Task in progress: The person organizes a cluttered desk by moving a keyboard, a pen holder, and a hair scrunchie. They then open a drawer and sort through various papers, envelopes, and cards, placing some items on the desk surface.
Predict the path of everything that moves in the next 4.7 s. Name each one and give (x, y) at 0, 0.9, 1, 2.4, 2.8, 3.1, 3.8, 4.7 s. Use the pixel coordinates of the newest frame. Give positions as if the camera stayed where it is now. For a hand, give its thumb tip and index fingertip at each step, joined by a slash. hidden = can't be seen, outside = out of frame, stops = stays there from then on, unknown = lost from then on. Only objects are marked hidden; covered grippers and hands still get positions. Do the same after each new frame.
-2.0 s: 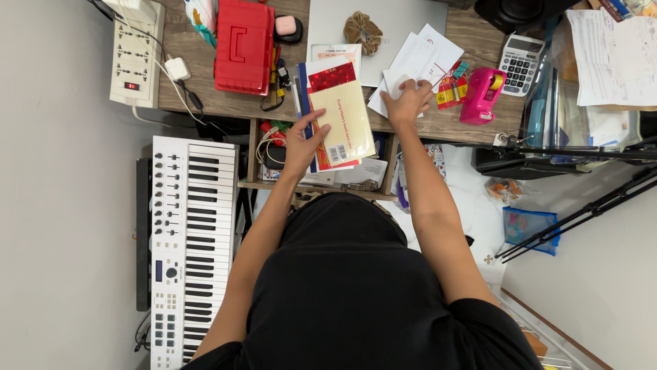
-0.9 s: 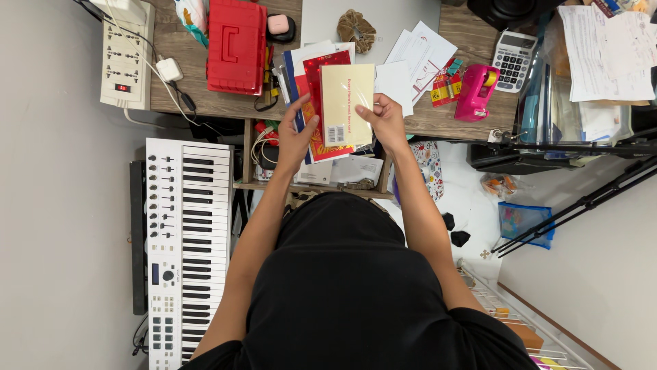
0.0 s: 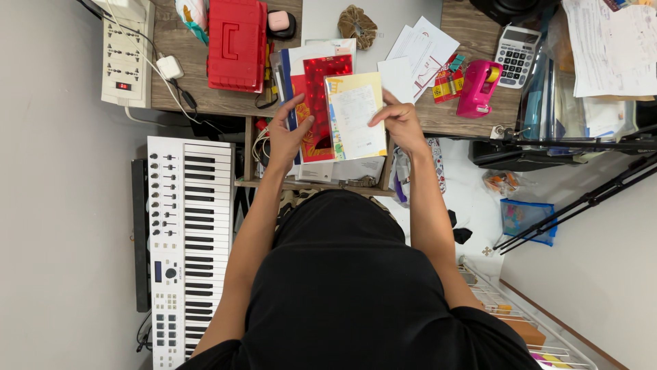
stack of envelopes and cards: (311, 105) (316, 106) (318, 110) (330, 129) (313, 117) (310, 115) (309, 117) (280, 120)
yellow card packet in plastic: (356, 116) (344, 112) (343, 115) (356, 129) (399, 79) (365, 103) (333, 96) (333, 96)
bunch of white envelopes: (422, 53) (422, 53) (422, 53) (422, 53) (422, 53) (422, 53) (422, 53) (409, 56)
small white card: (396, 78) (396, 78) (396, 78) (396, 78) (396, 78) (396, 78) (396, 78) (381, 81)
shiny red envelope: (320, 95) (321, 76) (325, 78) (336, 160) (324, 115) (322, 113) (320, 116) (291, 120)
left hand: (313, 119)/(306, 96) (312, 124)/(315, 106) (313, 125)/(317, 108) (327, 137)/(328, 131) (308, 131)/(309, 115) (306, 128)/(305, 113) (305, 131)/(303, 116) (276, 134)/(273, 118)
right hand: (378, 124)/(370, 121) (360, 122)/(365, 94) (359, 123)/(367, 89) (353, 125)/(346, 110) (410, 79)/(412, 71) (376, 104)/(383, 85) (373, 113)/(371, 107) (388, 88)/(430, 72)

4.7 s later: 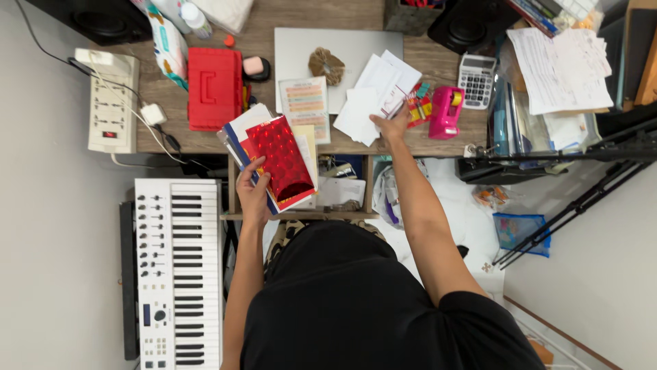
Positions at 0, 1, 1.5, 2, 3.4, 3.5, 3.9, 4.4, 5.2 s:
stack of envelopes and cards: (270, 159) (280, 131) (285, 133) (298, 134) (332, 126) (334, 122) (339, 95) (340, 88) (363, 88)
bunch of white envelopes: (384, 87) (371, 87) (359, 92) (361, 58) stops
pink tape dispenser: (446, 112) (446, 112) (446, 112) (446, 112) (379, 5) outside outside stops
red Eveready battery pack: (419, 107) (419, 107) (419, 107) (419, 107) (419, 107) (419, 107) (419, 107) (419, 107) (426, 95)
shiny red envelope: (280, 158) (288, 130) (292, 131) (305, 132) (341, 123) (341, 120) (347, 96) (350, 85) (373, 88)
left hand: (268, 173)/(264, 158) (274, 142)/(273, 127) (279, 143)/(278, 127) (291, 145)/(290, 130) (329, 139)/(326, 123) (328, 135)/(326, 120) (332, 110)/(332, 94) (336, 99)/(335, 85) (356, 99)/(359, 87)
right hand: (370, 116)/(408, 97) (360, 116)/(396, 98) (359, 118)/(389, 92) (446, 123)/(485, 115) (375, 26)/(396, 23) (371, 16)/(391, 14) (364, 4)/(384, 6) (366, 2)/outside (418, 106)/(437, 78)

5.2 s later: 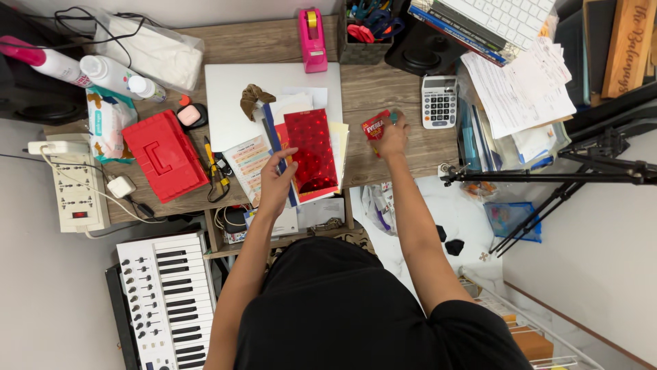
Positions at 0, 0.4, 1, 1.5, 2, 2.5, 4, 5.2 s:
stack of envelopes and cards: (302, 152) (283, 162) (240, 174) (236, 178) (246, 178) (246, 172) (194, 166) (215, 158)
bunch of white envelopes: (307, 99) (307, 99) (307, 99) (307, 99) (301, 125) (310, 109) (234, 155) (260, 152)
red Eveready battery pack: (378, 129) (378, 133) (285, 121) (225, 136) stops
small white card: hidden hidden hidden hidden (294, 155) (302, 138) (312, 155) hidden
shiny red envelope: (311, 150) (291, 160) (245, 168) (243, 173) (254, 175) (256, 168) hidden hidden
left hand: (296, 164)/(297, 151) (279, 175)/(279, 163) (238, 187)/(232, 176) (237, 192)/(230, 180) (247, 189)/(243, 178) (250, 184)/(252, 171) (235, 177)/(241, 178) (249, 174)/(260, 174)
right hand: (369, 146)/(383, 117) (371, 144)/(389, 115) (284, 121)/(304, 103) (275, 123)/(284, 111) (302, 154)/(328, 124) (322, 134)/(323, 124) (326, 152)/(335, 143) (284, 154)/(287, 143)

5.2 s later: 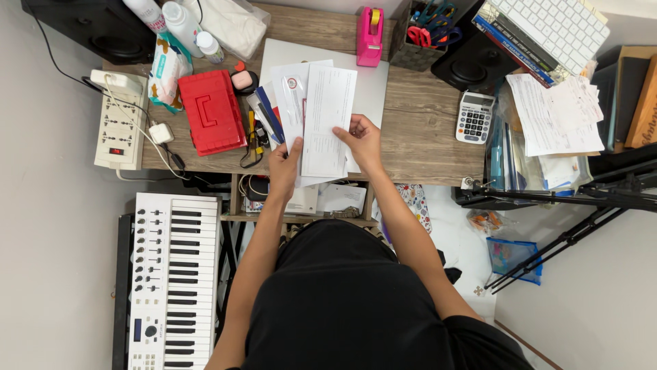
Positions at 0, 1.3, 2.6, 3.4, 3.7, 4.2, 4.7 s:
stack of envelopes and cards: (271, 116) (303, 135) (304, 136) (302, 137) (305, 136) stops
bunch of white envelopes: (317, 120) (361, 122) (415, 140) stops
shiny red envelope: hidden (311, 135) (333, 129) (347, 139) (355, 128) (331, 125) (343, 121)
left hand: (299, 140)/(307, 143) (310, 149)/(312, 139) (309, 146)/(311, 141) (299, 147)/(294, 139) (299, 146)/(296, 141) (305, 148)/(304, 140) (303, 147)/(302, 140)
right hand: (336, 129)/(341, 120) (374, 124)/(378, 116) (344, 135)/(347, 126) (367, 147)/(358, 145) (372, 141)/(362, 132) (335, 132)/(339, 124) (348, 125)/(352, 124)

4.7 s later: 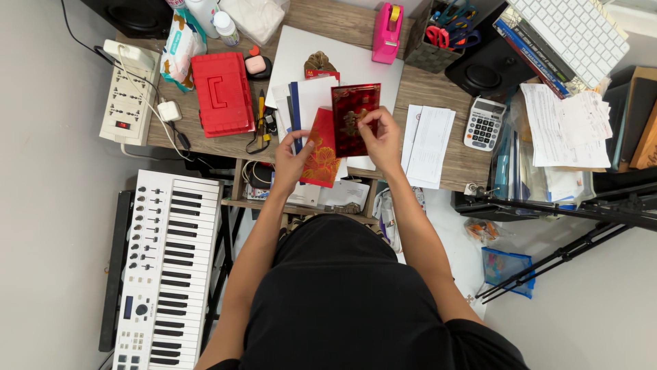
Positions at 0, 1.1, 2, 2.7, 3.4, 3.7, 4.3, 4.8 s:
shiny red envelope: (355, 119) (339, 138) (309, 154) (308, 155) (300, 150) (299, 151) (293, 147) hidden
left hand: (313, 142)/(312, 135) (319, 143)/(319, 137) (305, 159)/(309, 139) (306, 159)/(312, 139) (297, 156)/(305, 139) (296, 156)/(303, 137) (289, 148)/(298, 132) (276, 132)/(299, 121)
right hand: (359, 124)/(364, 123) (356, 160)/(337, 151) (340, 146)/(350, 128) (333, 152)/(341, 125) (328, 147)/(333, 145) (337, 148)/(324, 125) (321, 165)/(316, 150) (301, 174)/(324, 150)

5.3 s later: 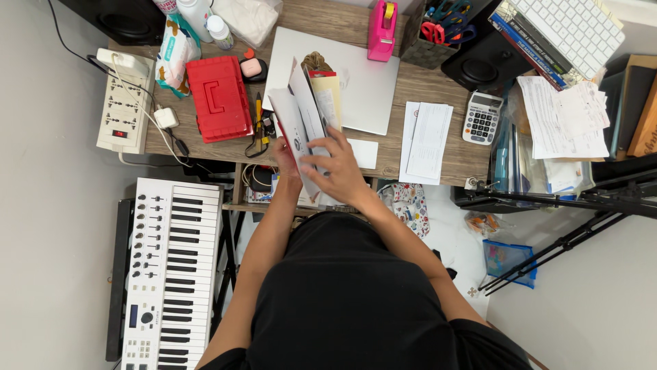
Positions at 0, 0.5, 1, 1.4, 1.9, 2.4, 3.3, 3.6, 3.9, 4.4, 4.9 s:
stack of envelopes and cards: (305, 132) (311, 125) (313, 124) (311, 119) (304, 122) (304, 129) (293, 131) (292, 137) (312, 162) (304, 177) (294, 176)
shiny red envelope: hidden hidden hidden (306, 127) (302, 130) (305, 134) (293, 129) (293, 134) hidden hidden hidden
black flat packet: hidden hidden hidden (327, 113) (318, 114) (318, 113) (363, 125) (366, 130) (340, 132) (330, 143) (309, 138)
name badge in clear sleeve: hidden hidden hidden hidden hidden hidden (340, 79) (346, 78) (329, 81) (332, 88) (373, 97)
left hand: (287, 138)/(297, 125) (294, 138)/(305, 124) (296, 140)/(307, 122) (307, 139)/(305, 113) (304, 140)/(304, 116) (305, 142)/(307, 125) (287, 135)/(294, 117) (286, 135)/(277, 109) (321, 140)/(320, 134) (314, 152)/(315, 144) (295, 148)/(296, 143)
right hand: (308, 171)/(306, 162) (325, 157)/(330, 126) (325, 156)/(331, 131) (320, 163)/(321, 141) (326, 161)/(320, 145) (325, 164)/(326, 143) (369, 118)/(382, 84) (373, 123)/(386, 91) (347, 124)/(359, 104) (352, 117)/(357, 108) (385, 103)/(376, 105)

